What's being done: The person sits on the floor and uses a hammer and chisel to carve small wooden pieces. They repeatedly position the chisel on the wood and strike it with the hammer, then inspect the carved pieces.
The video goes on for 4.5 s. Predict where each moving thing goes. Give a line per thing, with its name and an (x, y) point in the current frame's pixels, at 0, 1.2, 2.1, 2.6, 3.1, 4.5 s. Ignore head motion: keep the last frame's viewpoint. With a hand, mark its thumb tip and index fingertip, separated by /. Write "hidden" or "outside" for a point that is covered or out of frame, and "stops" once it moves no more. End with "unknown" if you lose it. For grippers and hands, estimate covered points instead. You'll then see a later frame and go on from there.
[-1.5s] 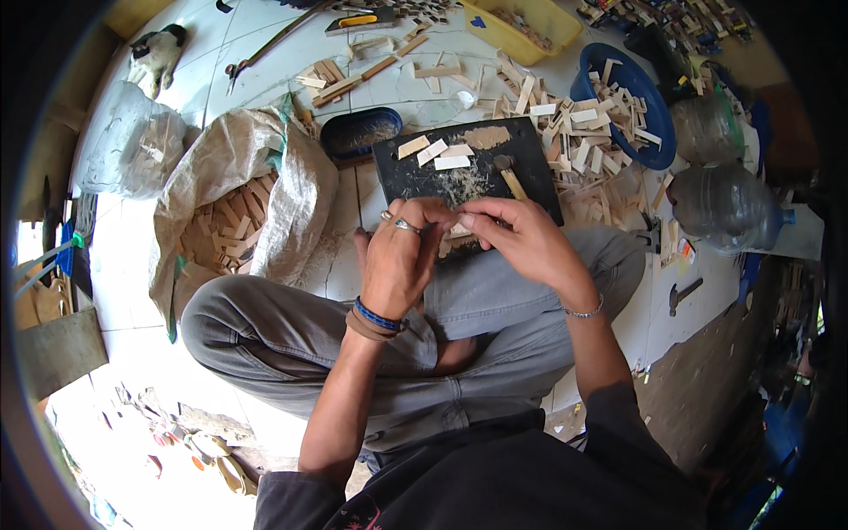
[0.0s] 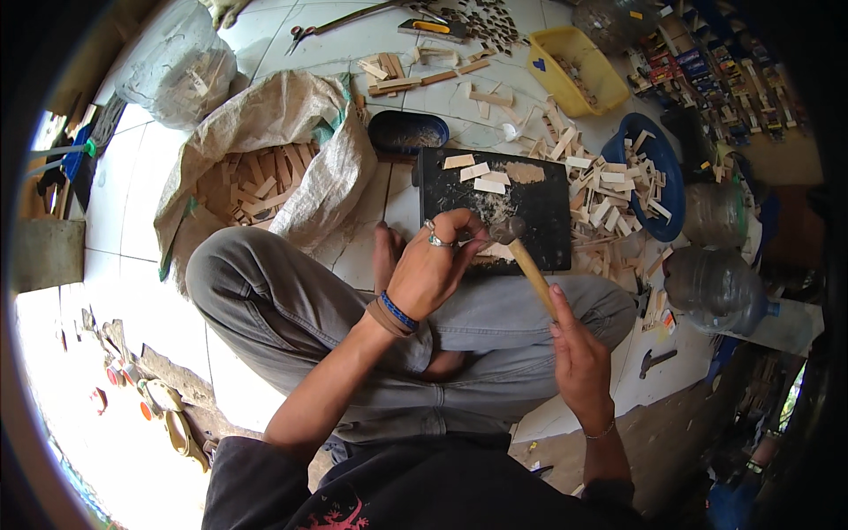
wooden-handled hammer: (533, 274) (555, 226) (513, 202) (514, 200) (517, 203) (522, 206)
left hand: (480, 245)/(472, 218) (480, 247)/(467, 221) (474, 247)/(460, 222) (470, 248)/(463, 218) (489, 268)/(475, 217) (485, 261)/(488, 236)
right hand: (552, 330)/(557, 285) (544, 277)/(548, 260) (499, 242)/(504, 254) (500, 243)/(503, 249) (507, 237)/(505, 254) (509, 247)/(505, 270)

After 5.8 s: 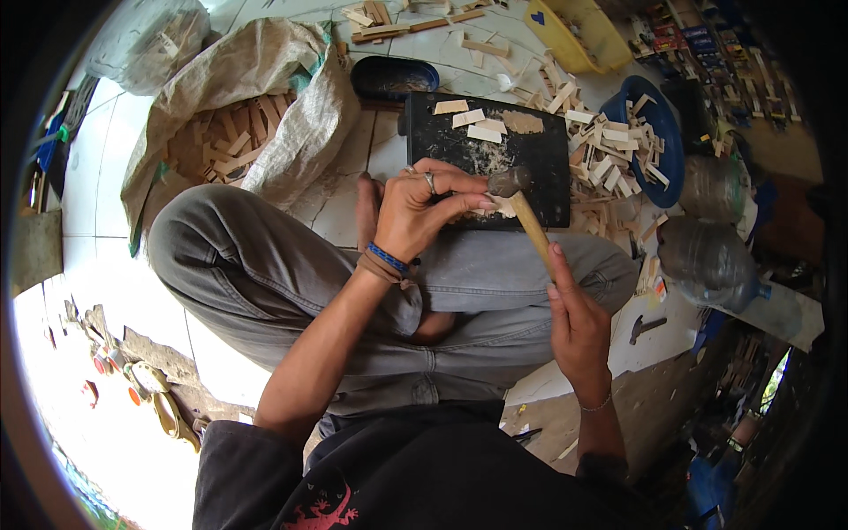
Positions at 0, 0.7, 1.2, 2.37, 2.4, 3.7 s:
wooden-handled hammer: (535, 233) (548, 227) (555, 227) (548, 229) (538, 236) (568, 176)
joined wooden slat assembly: (497, 205) (501, 203) (499, 201) (504, 198) (502, 198) (484, 192)
left hand: (481, 202)/(483, 188) (482, 205)/(486, 191) (487, 211)/(489, 189) (483, 206)/(476, 160) (483, 206)/(476, 160) (475, 203)/(459, 159)
right hand: (551, 289)/(555, 242) (558, 288)/(566, 244) (560, 287)/(571, 242) (575, 295)/(598, 253) (570, 293)/(590, 250) (571, 223)/(589, 184)

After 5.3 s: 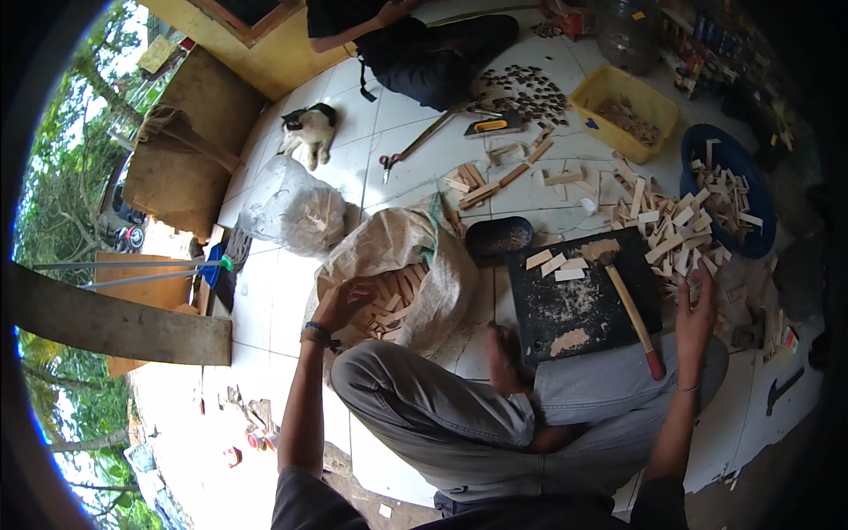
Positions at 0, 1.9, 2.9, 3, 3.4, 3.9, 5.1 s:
tan wooden slat: (538, 260) (538, 260) (538, 260) (541, 259) (541, 255) (555, 262) (537, 284)
pale wooden slat: (553, 264) (553, 264) (553, 264) (553, 264) (552, 268) (552, 274) (519, 298)
left hand: (371, 298)/(373, 284) (383, 273)/(384, 258) (505, 266)/(505, 250) (504, 265)/(503, 251) (523, 270)/(520, 260) (521, 269)/(517, 261) (545, 299)/(543, 275)
right hand: (685, 281)/(700, 262) (654, 282)/(653, 268) (560, 269)/(549, 248) (559, 266)/(552, 247) (558, 252)/(561, 247) (563, 264)/(557, 255) (560, 296)/(560, 288)

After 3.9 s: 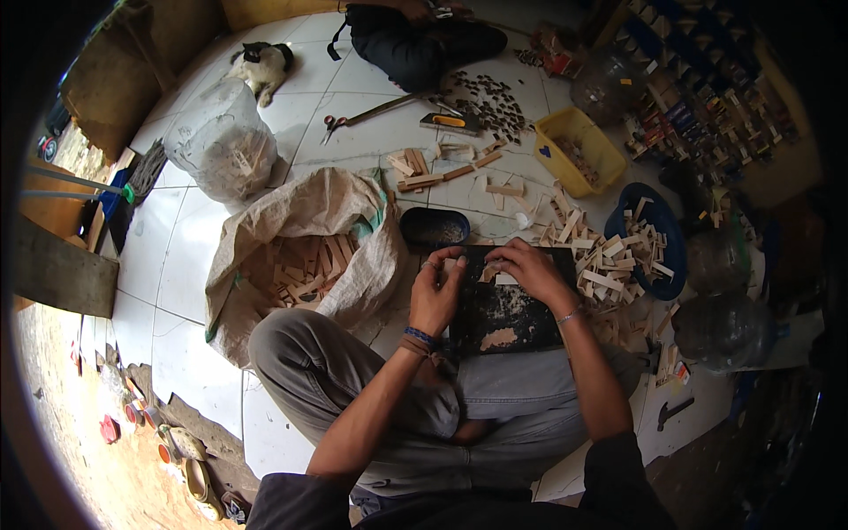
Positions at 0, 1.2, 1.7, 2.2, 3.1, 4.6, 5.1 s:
tan wooden slat: (496, 262) (499, 277) (499, 291) (503, 305) (508, 323) (531, 322) (531, 319)
pale wooden slat: (488, 273) (471, 288) (473, 290) (480, 299) hidden (503, 330) (504, 330)
left hand: (463, 262)/(457, 253) (493, 294)/(492, 271) (491, 288)/(496, 281) (498, 300)/(504, 295) (478, 282)/(482, 267) (514, 342)/(510, 320) (518, 340)/(512, 319)
right hand: (497, 267)/(492, 257) (510, 293)/(510, 286) (506, 319)/(512, 278) (501, 323)/(505, 282) (510, 336)/(516, 318) (530, 320)/(528, 308) (533, 321)/(527, 326)

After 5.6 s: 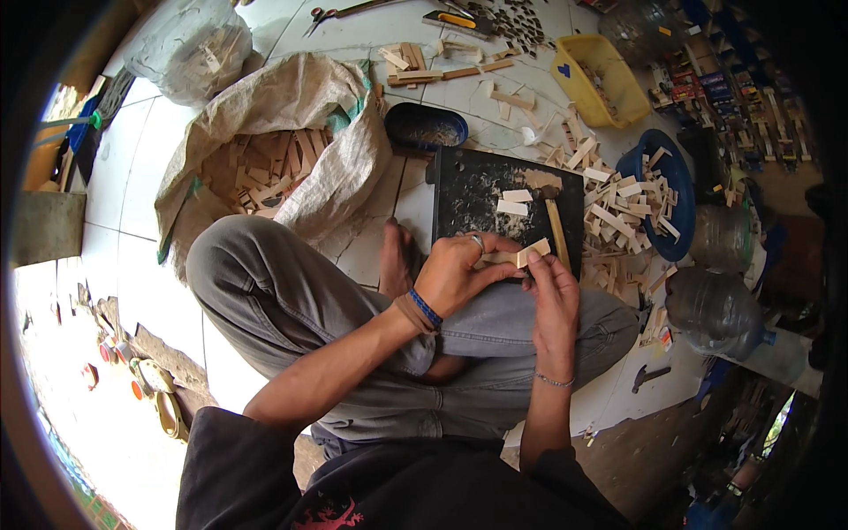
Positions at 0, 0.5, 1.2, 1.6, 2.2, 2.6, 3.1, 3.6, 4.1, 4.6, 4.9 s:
left hand: (513, 272)/(512, 250) (514, 272)/(513, 250) (473, 204)/(473, 184) (468, 201)/(481, 189) (489, 189)/(496, 184) (490, 188)/(497, 178) (499, 231)/(507, 211) (508, 247)/(512, 240) (502, 247)/(512, 244) (495, 250)/(516, 248) (494, 257)/(519, 254)

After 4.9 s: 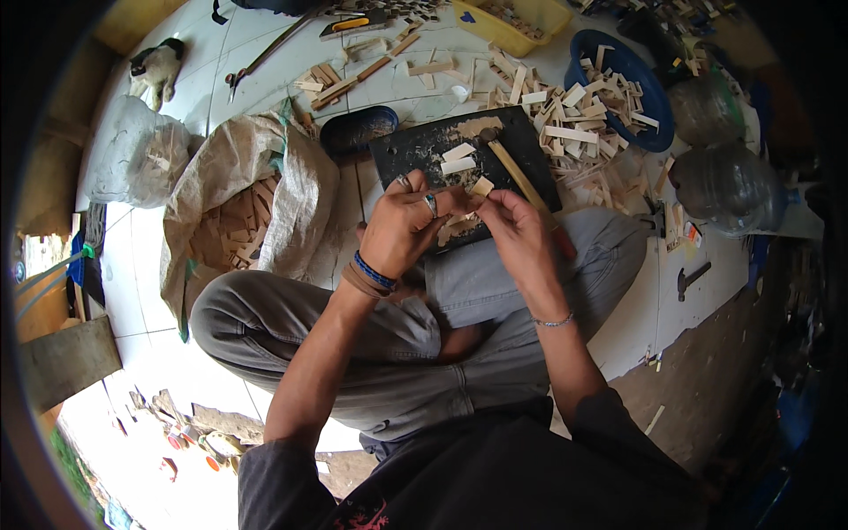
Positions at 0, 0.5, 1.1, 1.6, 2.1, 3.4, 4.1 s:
wooden-handled hammer: (522, 184) (522, 184) (522, 245) (534, 229) (516, 243) (494, 150) (500, 151)
tan wooden slat: (481, 188) (474, 192) (468, 192) (469, 197) (474, 189) (467, 204) (473, 201)
left hand: (450, 219)/(470, 207) (456, 212)/(444, 177) (454, 215)/(436, 184) (455, 214)/(440, 188) (456, 215)/(441, 189) (474, 230)/(455, 191) (471, 223)/(458, 200)
right hand: (479, 202)/(477, 203) (520, 205)/(539, 186) (549, 293)/(548, 246) (555, 288)/(553, 243) (550, 295)/(541, 251) (472, 178)/(474, 196) (480, 172)/(489, 202)

